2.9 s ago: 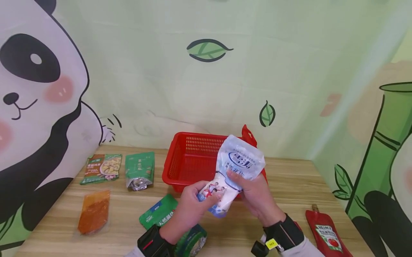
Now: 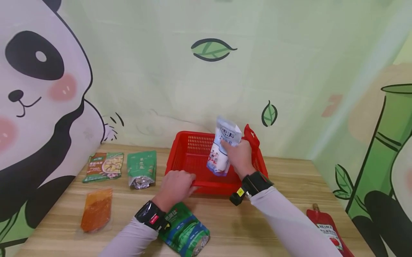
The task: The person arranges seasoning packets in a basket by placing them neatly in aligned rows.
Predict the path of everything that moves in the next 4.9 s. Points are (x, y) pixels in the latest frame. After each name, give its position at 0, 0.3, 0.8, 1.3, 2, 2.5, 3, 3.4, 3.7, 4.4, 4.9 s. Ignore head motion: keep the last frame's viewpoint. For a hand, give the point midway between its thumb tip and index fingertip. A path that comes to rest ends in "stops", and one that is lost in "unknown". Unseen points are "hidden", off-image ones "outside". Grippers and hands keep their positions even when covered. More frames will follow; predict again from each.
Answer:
white and blue salt pouch: (223, 148) (225, 151) (227, 153) (226, 156) (226, 157) (226, 158) (226, 156) (228, 156) stops
red seasoning packet with hang hole: (251, 140) (251, 140) (251, 140) (251, 140) (251, 140) (251, 140) (251, 140) (259, 145) (260, 145) (257, 143) (256, 145)
right hand: (220, 138) (222, 140) (224, 143) (224, 145) (223, 153) (222, 158) (221, 160) (222, 160) stops

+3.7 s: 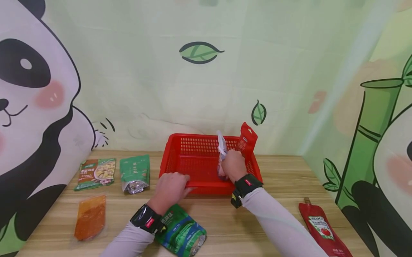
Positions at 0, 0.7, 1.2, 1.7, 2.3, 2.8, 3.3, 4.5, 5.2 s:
right hand: (217, 161) (218, 161) (219, 161) (219, 162) (221, 160) (227, 162) (220, 177) (223, 183) (225, 183)

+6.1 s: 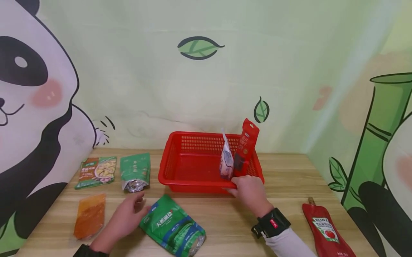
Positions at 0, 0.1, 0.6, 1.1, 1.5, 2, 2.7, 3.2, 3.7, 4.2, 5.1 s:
large green pouch with blue stripe: (173, 226) (173, 226) (173, 226) (172, 225) (172, 224) (176, 227) (177, 230) (180, 227) (184, 220) (195, 208) (205, 194)
left hand: (151, 193) (151, 192) (159, 193) (163, 195) (167, 195) (171, 201) (172, 201) (175, 203) (183, 195) (193, 192) (206, 175)
right hand: (225, 183) (225, 183) (225, 183) (225, 183) (225, 183) (225, 184) (224, 183) (224, 183) (224, 184) (218, 178) (196, 192)

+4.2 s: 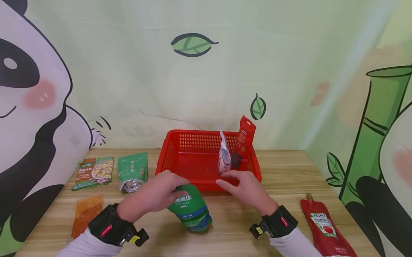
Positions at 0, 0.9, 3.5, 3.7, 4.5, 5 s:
large green pouch with blue stripe: (191, 208) (200, 192) (202, 157) (200, 157) (195, 163) (194, 164)
left hand: (190, 191) (202, 174) (210, 163) (210, 163) (195, 169) (194, 167)
right hand: (215, 176) (193, 191) (197, 184) (196, 187) (195, 182) (215, 177)

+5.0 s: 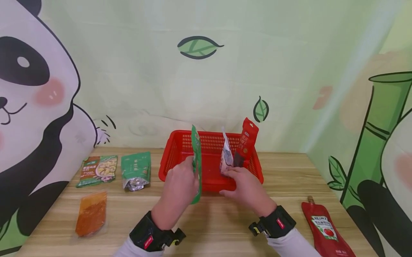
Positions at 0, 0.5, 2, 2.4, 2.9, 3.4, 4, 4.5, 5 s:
large green pouch with blue stripe: (197, 163) (197, 158) (206, 146) (207, 149) (211, 153) (215, 152) (218, 153) stops
left hand: (198, 166) (197, 162) (204, 143) (206, 143) (210, 147) (214, 150) (218, 153) (219, 154) (220, 157)
right hand: (218, 177) (223, 181) stops

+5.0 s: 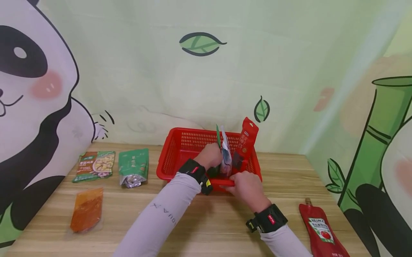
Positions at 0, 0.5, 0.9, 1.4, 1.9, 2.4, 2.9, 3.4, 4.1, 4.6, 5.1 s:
left hand: (219, 156) (219, 157) (216, 155) (195, 151) (135, 157) (132, 169) (133, 170) (133, 168) (139, 168) stops

